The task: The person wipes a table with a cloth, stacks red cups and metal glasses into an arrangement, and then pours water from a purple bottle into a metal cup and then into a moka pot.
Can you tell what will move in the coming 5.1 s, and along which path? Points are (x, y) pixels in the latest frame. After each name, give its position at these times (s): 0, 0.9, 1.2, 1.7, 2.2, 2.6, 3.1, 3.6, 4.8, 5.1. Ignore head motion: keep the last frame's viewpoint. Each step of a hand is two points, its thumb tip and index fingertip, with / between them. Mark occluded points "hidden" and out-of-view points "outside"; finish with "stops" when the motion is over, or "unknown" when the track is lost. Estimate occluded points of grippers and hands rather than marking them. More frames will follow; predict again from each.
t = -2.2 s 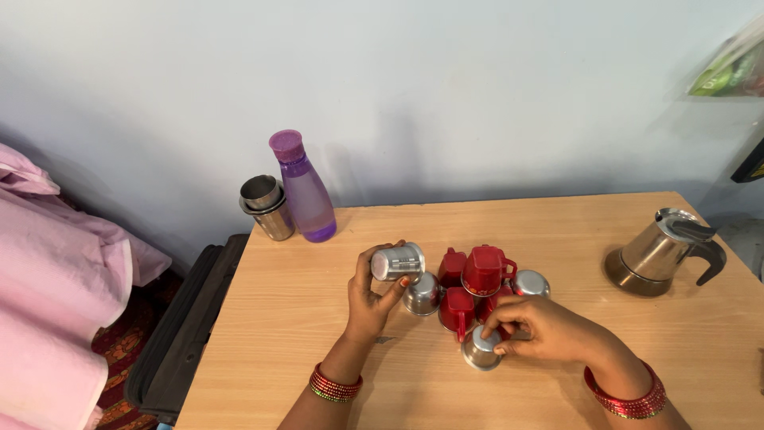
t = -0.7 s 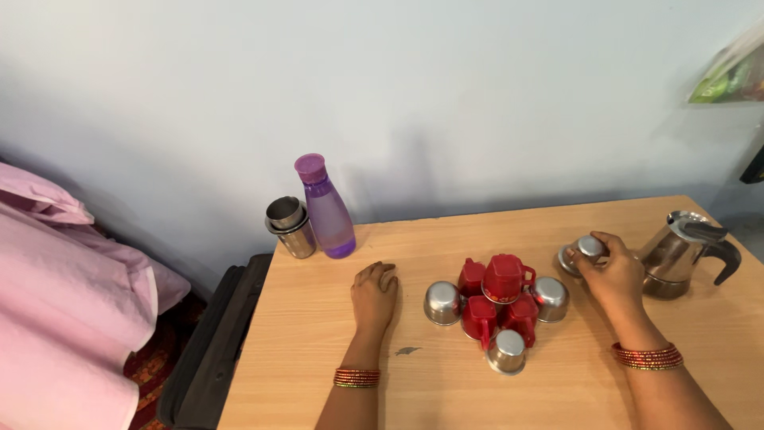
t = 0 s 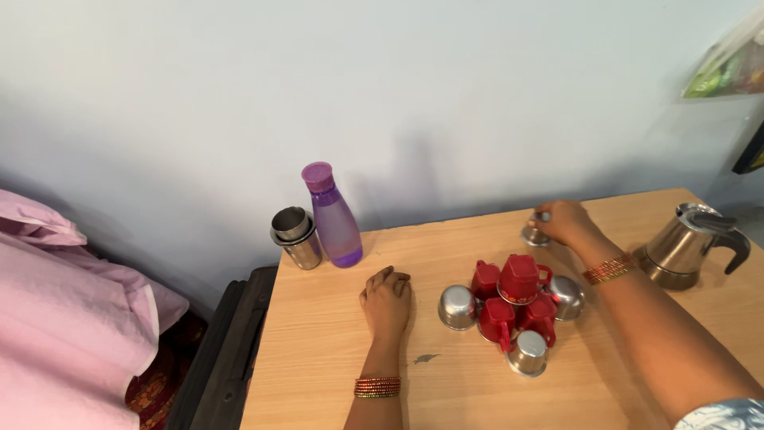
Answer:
small steel cup: (538, 229) (495, 254) stops
wide rimmed steel tumbler: (302, 251) (302, 251) (302, 251) (302, 251) (302, 251) (302, 251) (302, 251) (302, 251) (311, 258) (316, 268)
plain steel tumbler: (290, 222) (290, 222) (290, 222) (290, 222) (290, 222) (290, 222) (290, 222) (290, 222) (292, 229) (293, 248)
left hand: (405, 285)/(407, 279) (405, 284)/(408, 280) (406, 285)/(408, 280) (425, 284)/(420, 271) (451, 308)/(444, 280) (458, 317)/(448, 281) (456, 328)/(449, 280) (452, 325)/(450, 285) (310, 247)/(285, 231) (310, 267)/(291, 260)
right hand: (528, 224)/(535, 214) (494, 252)/(485, 245) (518, 224)/(511, 217) (571, 255)/(551, 255) (513, 237)/(489, 247) (515, 233)/(489, 248) (516, 231)/(492, 244) (554, 229)/(527, 244) (572, 236)/(548, 250) (575, 240)/(553, 254)

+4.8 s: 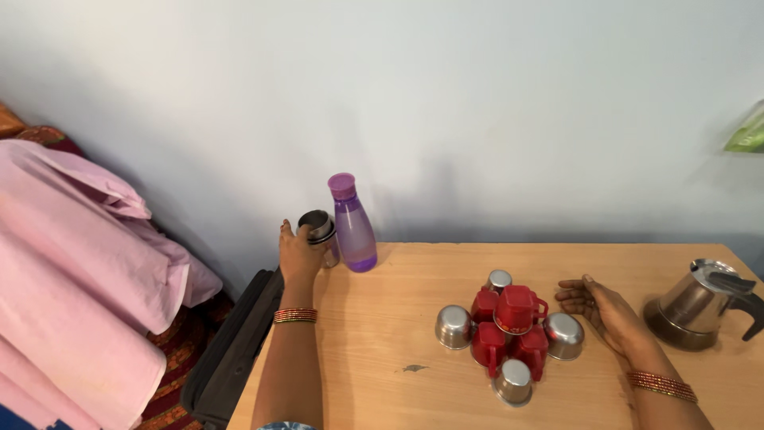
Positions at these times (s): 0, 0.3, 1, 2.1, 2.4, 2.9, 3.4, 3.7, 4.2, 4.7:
wide rimmed steel tumbler: (328, 254) (331, 264) (409, 354) (436, 369) (485, 429) (498, 423) (628, 301) (622, 266) (626, 283) (633, 278)
rimmed steel tumbler: hidden hidden (405, 341) (417, 355) (470, 421) (480, 420) (375, 311) (377, 283) (390, 292) (393, 292)
plain steel tumbler: (315, 225) (313, 242) (401, 319) (393, 342) (432, 404) (434, 409) (328, 322) (357, 277) (376, 285) (379, 285)
left hand: (330, 244)/(310, 226) (327, 262)/(311, 253) (415, 354)/(392, 332) (416, 375)/(376, 340) (434, 413)/(408, 394) (420, 405)/(397, 393) (375, 331)/(298, 326) (393, 277)/(330, 270) (409, 297)/(357, 287) (412, 298)/(360, 288)
right hand: (587, 275)/(561, 285) (589, 279)/(565, 290) (585, 281)/(560, 293) (583, 319)/(578, 300) outside/(464, 349) outside/(505, 353) (579, 316)/(697, 295) (588, 279)/(656, 251) (620, 273)/(649, 258) (667, 284)/(625, 277)

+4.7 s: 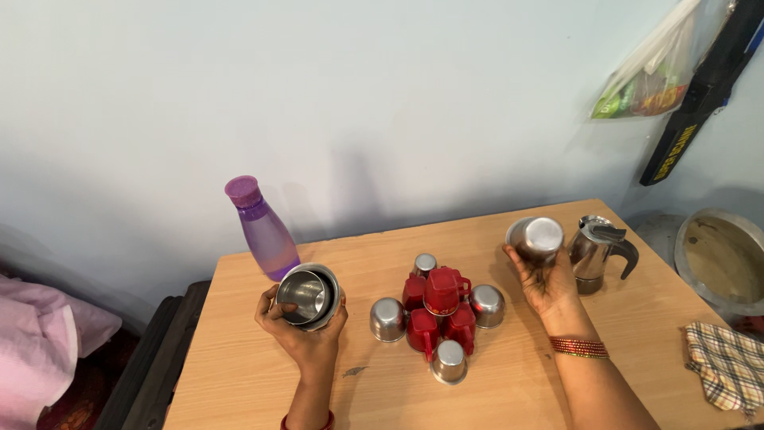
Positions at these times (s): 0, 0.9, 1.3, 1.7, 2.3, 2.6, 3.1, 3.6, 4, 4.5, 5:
wide rimmed steel tumbler: (535, 240) (497, 249) (495, 252) (494, 259) stops
rimmed steel tumbler: (320, 300) (321, 300) (323, 300) (323, 300) (310, 310) (307, 304) (314, 294) (309, 295) (289, 299) (290, 309) (306, 298)
rimmed steel tumbler: hidden hidden hidden hidden hidden hidden hidden hidden (335, 296) (346, 311) (410, 268)
plain steel tumbler: (303, 296) (305, 294) (309, 293) (318, 290) (323, 292) (327, 281) (336, 279) (335, 288) (349, 294) (363, 314) (452, 284)
left hand: (343, 301)/(285, 303) (345, 300)/(290, 302) (348, 300)/(291, 296) (354, 296)/(303, 288) (353, 298)/(296, 286) (344, 296)/(298, 283) (341, 297)/(318, 282) (331, 295)/(306, 278) (323, 294)/(324, 282) (322, 299)/(330, 295) (342, 299)/(288, 281)
right hand: (561, 240)/(529, 239) (498, 261)/(509, 253) (496, 262)/(507, 251) (528, 263)/(547, 229) (341, 320)/(327, 302) (331, 314)/(316, 308) (318, 313)/(324, 312) (313, 328)/(323, 318) (340, 320)/(365, 278) (386, 296)/(357, 282) (417, 296)/(459, 251)

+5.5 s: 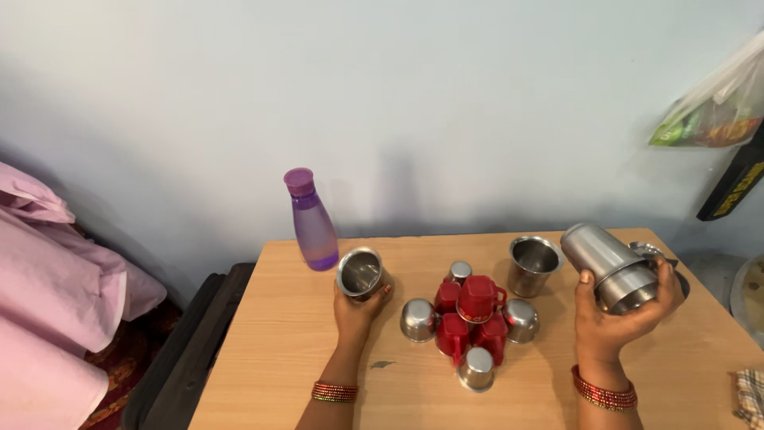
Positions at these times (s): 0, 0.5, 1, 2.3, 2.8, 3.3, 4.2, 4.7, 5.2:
rimmed steel tumbler: (362, 276) (413, 262) stops
rimmed steel tumbler: (596, 254) (596, 255) (583, 268) (436, 383) (424, 379) (419, 377) stops
plain steel tumbler: (628, 288) (626, 282) (633, 282) (616, 333) (591, 323) (557, 365) (549, 370) stops
steel moka pot: (653, 260) (653, 260) (653, 260) (653, 260) (653, 260) (653, 260) (653, 260) (653, 260) (633, 287)
left hand: (390, 290)/(358, 269) (423, 283)/(407, 256) (401, 285)/(361, 255) (455, 417)/(425, 351) (443, 413)/(411, 351) (429, 407)/(398, 349) (433, 413)/(390, 352) (382, 391)/(368, 347) (383, 378)/(370, 351)
right hand: (583, 272)/(661, 270) (580, 266)/(656, 254) (600, 284)/(642, 247) (688, 343)/(627, 275) (626, 339)/(591, 261) (538, 387)/(571, 317) (527, 406)/(544, 357) (585, 393)/(599, 352) (650, 256)/(670, 266)

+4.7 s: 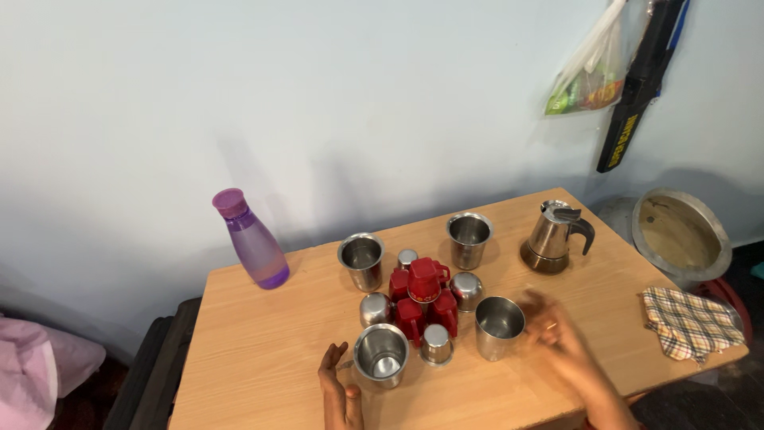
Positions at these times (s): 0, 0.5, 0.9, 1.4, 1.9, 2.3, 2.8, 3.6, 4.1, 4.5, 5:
steel moka pot: (550, 238) (546, 237) (535, 243) (538, 241) (541, 245) (540, 248) stops
purple bottle: (255, 246) (255, 246) (255, 246) (255, 246) (255, 246) (255, 246) (258, 243) (290, 290) (296, 288) (298, 288) (288, 290)
purple bottle cap: (229, 202) (229, 202) (229, 202) (229, 202) (229, 202) (229, 202) (234, 203) (267, 248) (260, 246) (260, 242) (671, 252)
left hand: (350, 383)/(331, 348) (348, 370)/(333, 352) (350, 371)/(333, 354) (349, 375)/(329, 358) (346, 370)/(329, 355) (337, 357)/(321, 347) (270, 235)/(210, 233) (309, 279)/(272, 277) (328, 295)/(274, 281) (329, 298)/(278, 280) (318, 297)/(265, 282)
right hand: (526, 336)/(531, 298) (555, 209)/(572, 214) (541, 216)/(544, 216) (561, 203)/(552, 211) (571, 215)/(556, 219) (572, 220)/(565, 227) (570, 222)/(560, 232) (641, 214)/(627, 209) (247, 241)/(275, 207) (260, 264)/(273, 241) (664, 226)/(672, 233)

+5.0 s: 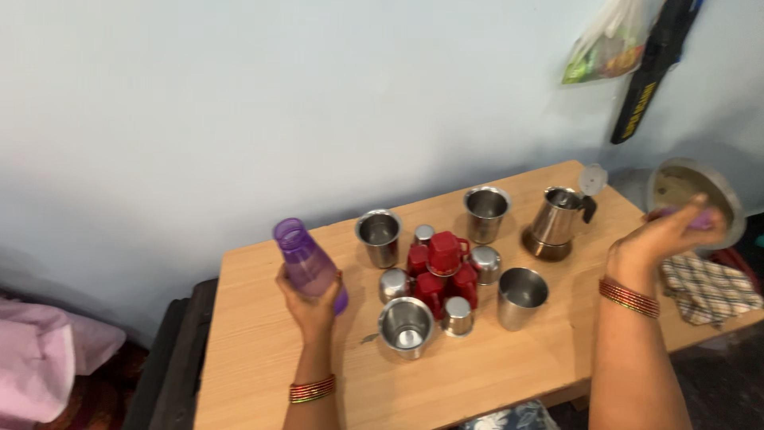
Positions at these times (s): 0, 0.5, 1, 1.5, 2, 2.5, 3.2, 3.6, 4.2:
purple bottle: (310, 268) (338, 224) (492, 166) (508, 173) (500, 186) (499, 189) (495, 189) (496, 189) (501, 190)
purple bottle cap: (700, 220) (626, 213) (621, 213) stops
left hand: (340, 274)/(287, 261) (367, 239)/(315, 212) (493, 210)/(470, 148) (497, 212)/(490, 154) (484, 224)/(490, 166) (485, 227)/(493, 170) (480, 227)/(489, 170) (484, 228)/(491, 170) (488, 228)/(496, 171)
right hand: (692, 194)/(699, 201) (613, 200)/(625, 205) (607, 202)/(620, 207) stops

